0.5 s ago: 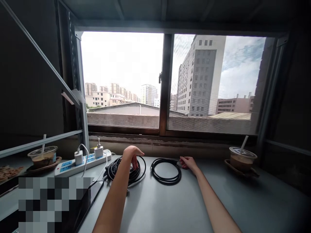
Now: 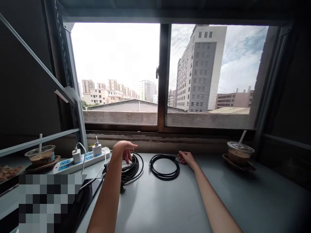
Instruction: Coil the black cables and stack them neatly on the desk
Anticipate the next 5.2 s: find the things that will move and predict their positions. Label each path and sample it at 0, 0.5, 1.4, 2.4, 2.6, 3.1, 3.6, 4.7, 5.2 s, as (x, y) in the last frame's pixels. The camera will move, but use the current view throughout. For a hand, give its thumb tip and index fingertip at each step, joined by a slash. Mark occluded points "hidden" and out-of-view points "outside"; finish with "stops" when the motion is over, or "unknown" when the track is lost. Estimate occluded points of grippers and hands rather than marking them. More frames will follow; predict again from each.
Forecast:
thick black HDMI cable: (125, 166) (124, 166) (124, 164) (134, 139) (137, 139) (129, 139) hidden (199, 150) (183, 150)
left hand: (138, 144)/(135, 151) (143, 150)/(139, 156) (139, 149)/(137, 156) (140, 108)/(146, 119) (143, 107)/(141, 125) (126, 103)/(126, 126) (91, 106)/(109, 120) (129, 113)/(141, 124) (149, 111)/(159, 124)
right hand: (179, 150)/(178, 155) (179, 151)/(178, 155) (179, 151)/(178, 155) (156, 155)/(157, 162) (153, 158)/(157, 164) (148, 143)/(147, 145) (232, 100)/(220, 94) (215, 107)/(197, 101) (184, 120)/(176, 107)

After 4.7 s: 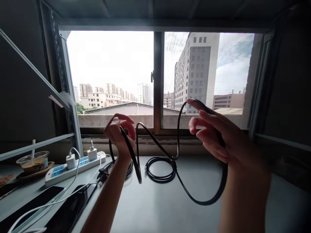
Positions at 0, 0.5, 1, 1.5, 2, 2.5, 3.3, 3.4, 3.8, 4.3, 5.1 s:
thick black HDMI cable: (168, 152) (162, 147) (171, 153) (176, 137) (181, 151) (160, 124) (178, 124) (178, 122) (172, 121) (162, 131) (160, 125)
left hand: (118, 118)/(131, 128) (138, 115)/(149, 127) (156, 116)/(160, 114) (172, 133)/(168, 112) (174, 141)/(170, 111) (146, 112)/(139, 131) (179, 138)/(188, 159) (178, 136)/(186, 149) (161, 124)/(163, 130) (162, 121)/(160, 123) (144, 110)/(146, 128)
right hand: (197, 111)/(184, 104) (171, 123)/(166, 111) (166, 140)/(164, 136) (176, 120)/(187, 130) (182, 118)/(182, 120) (167, 119)/(170, 123) (188, 107)/(182, 116) (192, 105)/(188, 114) (179, 114)/(180, 112) (173, 120)/(178, 113) (171, 120)/(174, 129)

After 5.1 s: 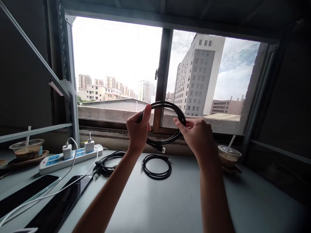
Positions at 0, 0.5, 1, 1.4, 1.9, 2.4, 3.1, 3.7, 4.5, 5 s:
thick black HDMI cable: (163, 123) (165, 128) (160, 130) (167, 134) (171, 129) (161, 146) (161, 164) stops
left hand: (150, 106)/(150, 124) (146, 107)/(150, 124) (152, 110)/(145, 125) (158, 110)/(148, 125) (164, 131)/(161, 131) (152, 146)/(150, 140) (154, 163)/(150, 165) (168, 163)/(161, 150) (164, 163)/(162, 153) (164, 163)/(163, 158)
right hand: (175, 119)/(177, 128) (170, 123)/(168, 139) (168, 126)/(169, 110) (175, 116)/(172, 109) (182, 117)/(181, 114) (170, 141)/(167, 136) (167, 160)/(169, 158) (165, 159)/(168, 155) (164, 158)/(168, 157) (165, 151)/(166, 153)

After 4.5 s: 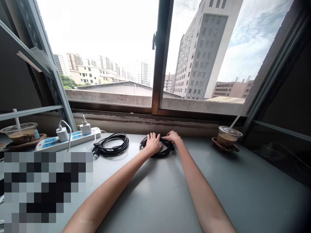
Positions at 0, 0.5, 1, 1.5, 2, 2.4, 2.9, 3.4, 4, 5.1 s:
left hand: (162, 144)/(160, 135) (162, 144)/(161, 139) (163, 140)/(163, 140) (149, 132)/(152, 134) (143, 138)/(141, 138) (143, 138)/(141, 138) (142, 139)/(140, 139) (142, 140)/(140, 139) (142, 140)/(140, 139) (135, 129)/(133, 130)
right hand: (162, 139)/(166, 138) (163, 133)/(164, 135) (166, 131)/(165, 134) (165, 134)/(165, 135) (171, 138)/(173, 141) (171, 139)/(174, 141) (171, 139)/(174, 141) (171, 139)/(173, 141) (171, 138)/(174, 140) (180, 109)/(179, 117)

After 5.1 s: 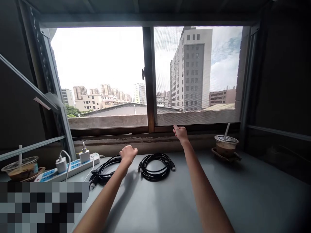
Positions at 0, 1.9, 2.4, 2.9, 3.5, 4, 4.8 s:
black HDMI cable: (107, 172) (109, 171) (100, 157) (88, 139) (94, 138) (94, 140) (107, 135)
left hand: (132, 149)/(130, 151) (131, 162)/(125, 163) unknown

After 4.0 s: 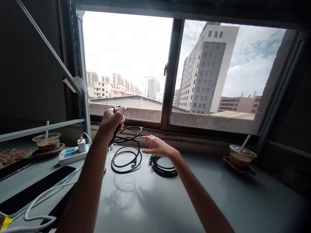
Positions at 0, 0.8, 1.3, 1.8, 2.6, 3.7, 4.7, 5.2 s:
black HDMI cable: (121, 129) (131, 125) (134, 118) (140, 125) (147, 134) (193, 128) (177, 129) (177, 125)
left hand: (127, 109)/(131, 111) (135, 107)/(137, 112) (129, 102)/(129, 105) (138, 118)/(132, 115) (160, 126)/(157, 127) (140, 134)/(136, 139) (155, 115)/(152, 124) (150, 106)/(145, 124)
right hand: (143, 152)/(141, 139) (146, 133)/(144, 137) (156, 125)/(153, 130) (163, 121)/(165, 121) (142, 145)/(144, 128) (197, 113)/(194, 113) (199, 112)/(196, 99) (199, 119)/(197, 112)

